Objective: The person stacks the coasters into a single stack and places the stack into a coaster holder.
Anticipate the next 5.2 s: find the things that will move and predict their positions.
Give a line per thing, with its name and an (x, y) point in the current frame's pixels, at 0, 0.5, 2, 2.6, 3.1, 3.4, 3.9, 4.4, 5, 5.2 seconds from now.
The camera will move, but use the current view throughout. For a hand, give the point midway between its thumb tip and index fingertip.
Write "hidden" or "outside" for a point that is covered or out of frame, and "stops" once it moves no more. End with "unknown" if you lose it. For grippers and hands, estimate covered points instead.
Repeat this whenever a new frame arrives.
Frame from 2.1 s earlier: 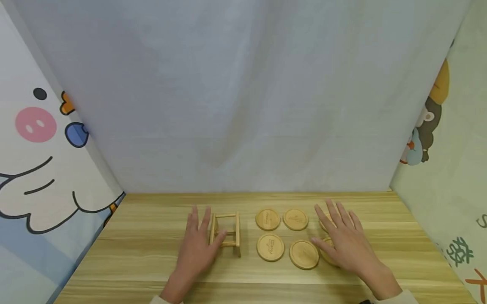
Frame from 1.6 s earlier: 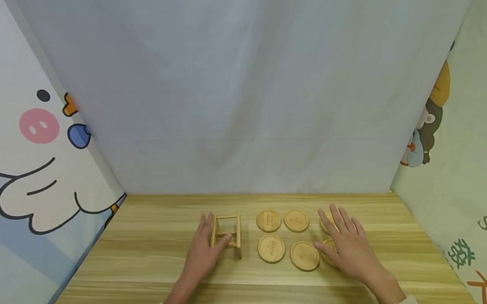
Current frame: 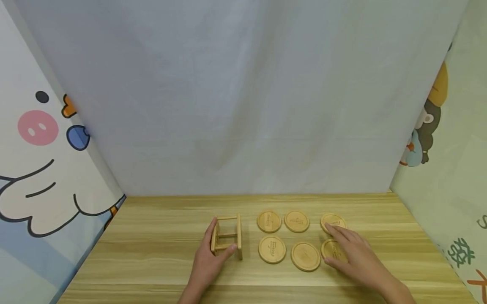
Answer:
round wooden coaster: (335, 253) (335, 253) (337, 255) (337, 255) (331, 254) (328, 253) (324, 254) (320, 254) (315, 254) (313, 253)
right hand: (316, 236) (318, 242) (321, 248) (319, 247) (315, 245) (313, 246) (308, 248) (304, 247) (300, 248) (298, 247)

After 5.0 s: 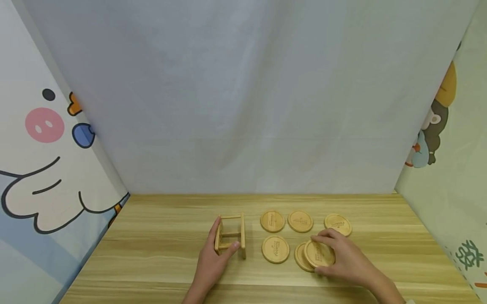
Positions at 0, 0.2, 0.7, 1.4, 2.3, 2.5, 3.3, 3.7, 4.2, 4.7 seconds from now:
round wooden coaster: (320, 254) (317, 254) (314, 254) (311, 255) stops
right hand: (304, 248) (302, 247) (299, 247) (297, 249) (296, 250) (296, 250) (295, 247) (292, 243) (284, 241) (280, 241)

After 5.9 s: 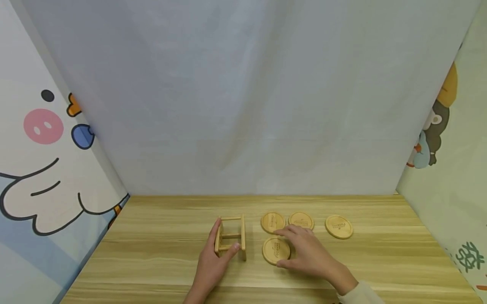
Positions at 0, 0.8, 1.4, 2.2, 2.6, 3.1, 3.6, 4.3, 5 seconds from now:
round wooden coaster: (276, 251) (276, 250) (276, 251) (277, 253) (278, 255) (278, 254) (278, 252) (282, 247) (290, 247)

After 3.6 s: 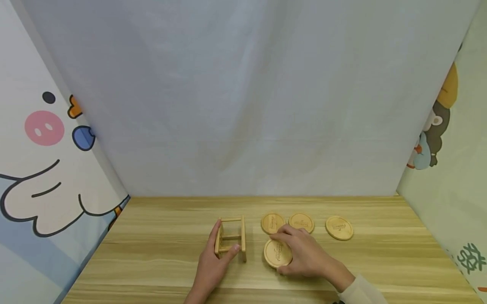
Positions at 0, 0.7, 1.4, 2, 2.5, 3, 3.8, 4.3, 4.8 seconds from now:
round wooden coaster: (278, 253) (282, 249) (291, 248) (298, 248) (304, 249) (312, 251) (315, 253) stops
right hand: (269, 247) (273, 243) (280, 242) (287, 241) (292, 243) (298, 245) (302, 246) stops

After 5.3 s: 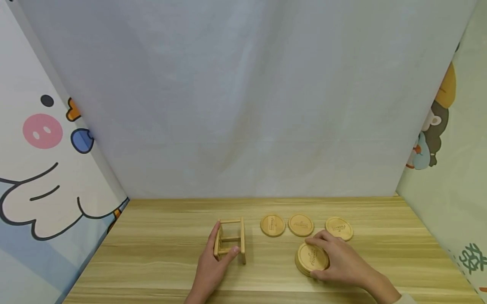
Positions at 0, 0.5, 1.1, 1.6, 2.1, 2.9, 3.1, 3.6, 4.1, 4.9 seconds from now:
right hand: (300, 250) (299, 251) (299, 247) (306, 229) (315, 220) (321, 219) stops

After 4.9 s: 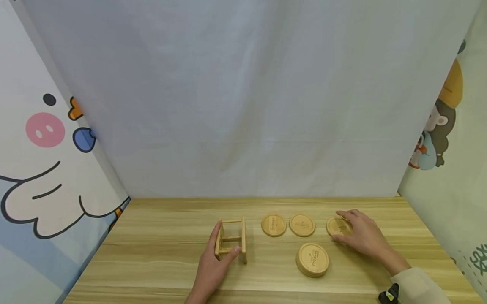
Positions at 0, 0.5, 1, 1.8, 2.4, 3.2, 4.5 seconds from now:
round wooden coaster: (340, 228) (340, 228) (340, 227) (341, 229) (342, 228) (341, 231) (337, 240)
right hand: (325, 220) (325, 222) (326, 223) (325, 224) (326, 223) (325, 225) (321, 233)

